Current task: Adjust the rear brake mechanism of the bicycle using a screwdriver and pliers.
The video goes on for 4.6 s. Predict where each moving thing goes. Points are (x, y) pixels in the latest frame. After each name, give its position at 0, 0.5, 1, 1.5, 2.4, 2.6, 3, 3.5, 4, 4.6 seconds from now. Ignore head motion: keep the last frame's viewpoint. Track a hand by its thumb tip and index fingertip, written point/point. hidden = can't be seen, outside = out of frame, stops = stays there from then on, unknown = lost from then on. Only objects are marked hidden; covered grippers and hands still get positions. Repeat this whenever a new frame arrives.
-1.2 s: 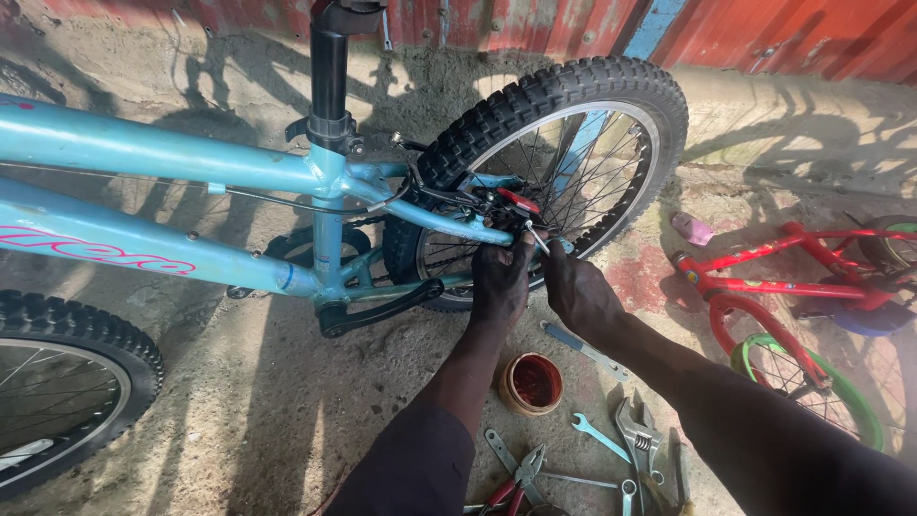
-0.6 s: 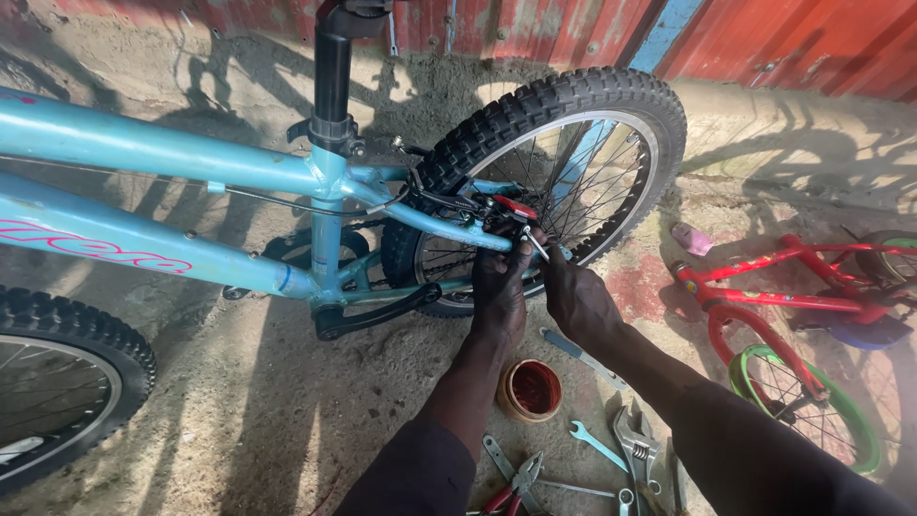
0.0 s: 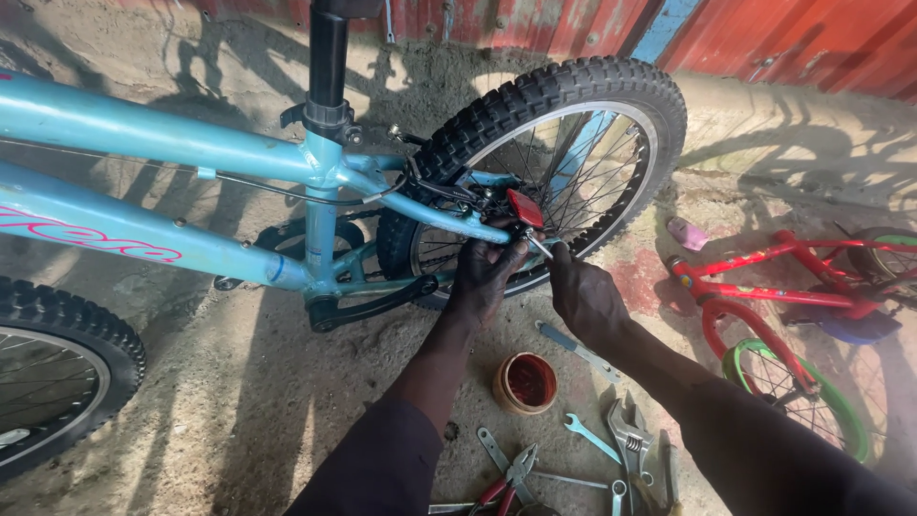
red-handled screwdriver: (545, 251) (544, 251) (541, 251) (540, 253) hidden hidden hidden hidden (542, 211) (545, 198)
right hand: (549, 270)/(556, 265) (551, 270)/(559, 264) (550, 273)/(555, 272) (545, 275)/(555, 273) (537, 236)/(541, 258) (535, 260)/(539, 262) (533, 263)/(537, 264) (541, 236)/(533, 260) (510, 222)/(511, 194) (512, 211)/(518, 201)

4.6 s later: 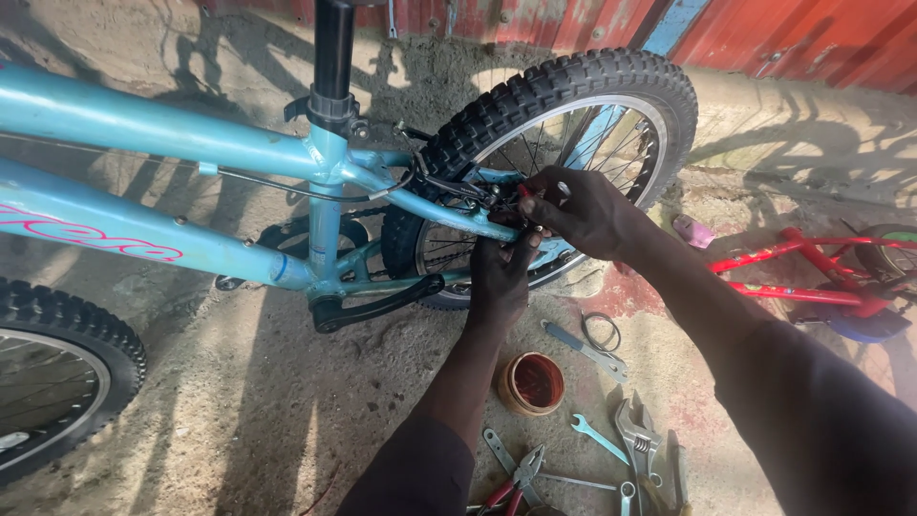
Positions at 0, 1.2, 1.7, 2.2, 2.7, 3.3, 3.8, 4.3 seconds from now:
red-handled screwdriver: (563, 189) (599, 412) (631, 457) stops
red-handled pliers: (519, 482) (519, 482) hidden hidden (507, 462) (549, 300) (542, 295) (541, 290)
red bicycle reflector: (526, 196) (543, 213) (566, 207) (553, 207) (542, 206) (531, 207) stops
left hand: (535, 234)/(530, 226) (530, 232)/(527, 218) (554, 240)/(546, 200) (525, 238)/(514, 211) (531, 267)/(511, 281) (514, 216)/(515, 214) stops
right hand: (526, 203)/(530, 193) (575, 433)/(583, 432) unknown

